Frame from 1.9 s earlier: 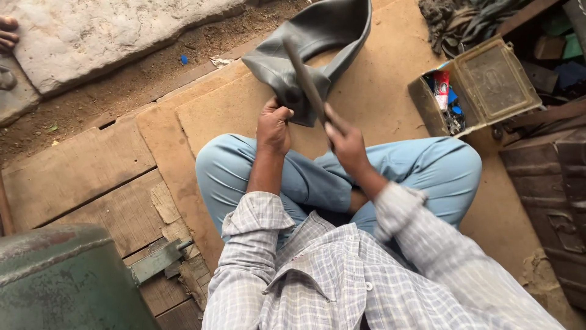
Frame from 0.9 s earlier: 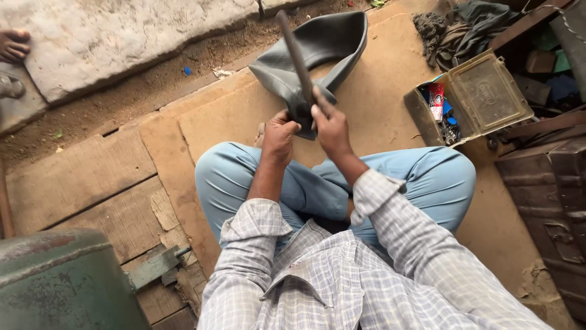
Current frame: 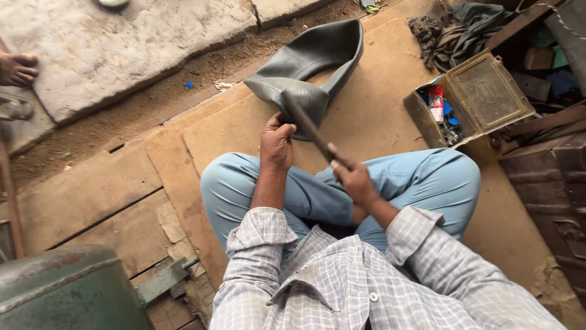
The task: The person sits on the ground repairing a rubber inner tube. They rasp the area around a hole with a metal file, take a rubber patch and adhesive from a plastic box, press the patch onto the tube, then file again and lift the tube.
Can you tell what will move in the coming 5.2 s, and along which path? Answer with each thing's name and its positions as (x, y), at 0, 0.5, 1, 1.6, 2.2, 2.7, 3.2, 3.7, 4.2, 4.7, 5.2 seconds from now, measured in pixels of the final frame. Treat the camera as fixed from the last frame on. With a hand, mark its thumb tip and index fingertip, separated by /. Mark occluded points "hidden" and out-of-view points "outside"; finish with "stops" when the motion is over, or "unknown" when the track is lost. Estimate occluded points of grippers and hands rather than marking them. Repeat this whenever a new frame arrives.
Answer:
long metal file: (311, 130) (310, 103) (298, 68) (291, 79) (297, 68) (286, 74) (292, 95) (305, 119) (315, 136) (308, 121) (302, 86)
right hand: (332, 162)/(329, 142) (335, 143)/(332, 122) (320, 117)/(318, 97) (314, 119)/(312, 100) (317, 112)/(316, 92) (307, 121)/(305, 103) (314, 135)/(312, 117) (326, 155)/(323, 136) (334, 164)/(331, 146) (328, 153)/(326, 133) (322, 126)/(320, 106)

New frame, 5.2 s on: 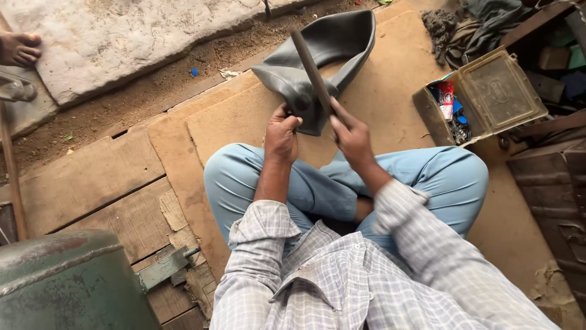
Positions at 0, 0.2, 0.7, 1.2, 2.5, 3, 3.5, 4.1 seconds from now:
grey rubber inner tube: (316, 60) (316, 59) (320, 59) (317, 55) (321, 53) (317, 54) (325, 55) (332, 51)
long metal file: (314, 77) (319, 127) (327, 113) (313, 85) (328, 129) (359, 45) (369, 96) (367, 98)
left hand: (300, 118)/(300, 99) (299, 117)/(299, 97) (302, 117)/(303, 96) (299, 115)/(301, 98) (305, 115)/(306, 95) (300, 117)/(297, 100) (300, 104)/(299, 96) (287, 97)/(296, 92)
right hand: (333, 120)/(331, 99) (338, 157)/(336, 138) (347, 151)/(345, 131) (334, 125)/(332, 106) (347, 158)/(345, 140) (361, 88)/(360, 88) (364, 114)/(362, 116) (465, 93)/(475, 90)

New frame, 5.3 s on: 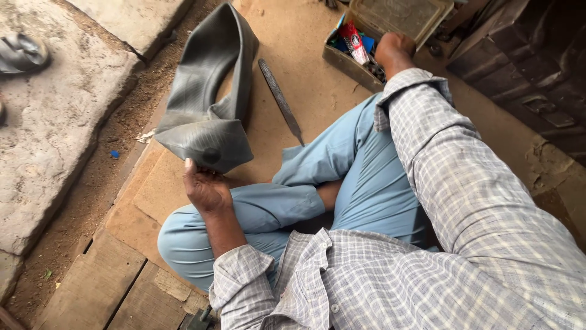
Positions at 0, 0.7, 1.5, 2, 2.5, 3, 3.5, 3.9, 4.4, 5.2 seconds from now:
grey rubber inner tube: (209, 92) (193, 117) (188, 124) (190, 123) (195, 122) (198, 124) (203, 120) (195, 124) (194, 127) (192, 128)
left hand: (186, 163)/(199, 155) (190, 161)/(202, 153) (197, 161)/(205, 160) (209, 159)/(204, 151) (206, 162)/(201, 159) (214, 165)/(205, 155) (225, 160)/(219, 150) (224, 163)/(219, 153) (200, 161)/(213, 161) (212, 160)/(216, 159)
right hand: (382, 52)/(387, 49) (274, 96)/(274, 95) (217, 151)/(218, 150) (217, 147)/(218, 144) (299, 58)/(301, 54) (303, 93)/(306, 91) (258, 159)/(242, 148) (244, 175)/(218, 165) (238, 174)/(213, 162) (239, 176)/(217, 168)

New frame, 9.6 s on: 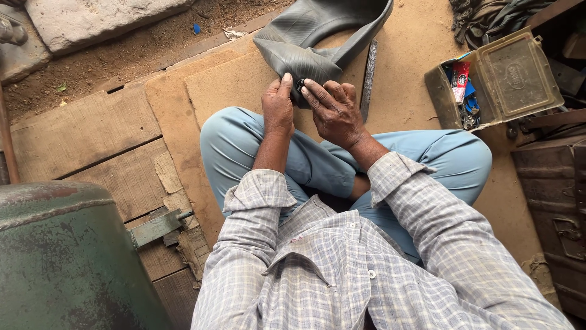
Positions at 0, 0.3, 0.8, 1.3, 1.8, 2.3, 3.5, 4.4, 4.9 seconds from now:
left hand: (285, 74)/(297, 77) (286, 75)/(297, 78) (299, 84)/(300, 80) (298, 84)/(298, 78) (299, 85)/(299, 84) (293, 80)/(295, 86) (284, 76)/(288, 84) (296, 79)/(299, 79) (300, 80)/(301, 72)
right hand: (314, 105)/(305, 88) (316, 105)/(304, 88) (317, 109)/(305, 87) (323, 98)/(318, 86) (312, 104)/(306, 87) (310, 103)/(308, 87) (313, 98)/(308, 85) (314, 100)/(306, 85) (314, 91)/(310, 75)

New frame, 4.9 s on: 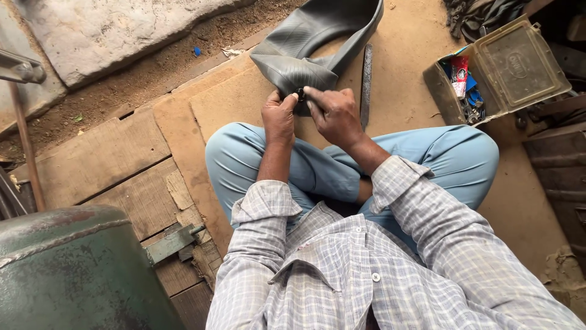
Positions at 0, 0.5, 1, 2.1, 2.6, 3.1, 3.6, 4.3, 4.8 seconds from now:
grey rubber inner tube: (313, 51) (313, 52) (314, 48) (324, 39) (327, 32) (330, 34) (329, 34) (325, 35) (347, 28)
long metal file: (365, 86) (365, 86) (365, 86) (373, 79) (437, 33) (556, 136) (552, 103) (518, 81) (518, 81)
olive plastic box with hinged lid: (493, 74) (493, 74) (493, 74) (493, 74) (493, 74) (494, 86) (475, 88) stops
small round black patch: (301, 94) (304, 99) (451, 55) hidden hidden hidden hidden hidden hidden
left hand: (295, 94)/(296, 86) (287, 91)/(291, 97) (281, 88)/(284, 89) (283, 86)/(286, 93) (282, 86)/(287, 86) (282, 83)/(289, 83) (278, 84)/(283, 89) (274, 83)/(282, 84) (319, 15)/(320, 3)
right hand: (309, 105)/(304, 90) (309, 100)/(313, 94) (458, 48)/(459, 42) (361, 102)/(375, 95) (440, 67)/(436, 64) (543, 159)/(531, 163) (566, 119)/(547, 128) (515, 108)/(524, 98) (525, 125)/(533, 119)

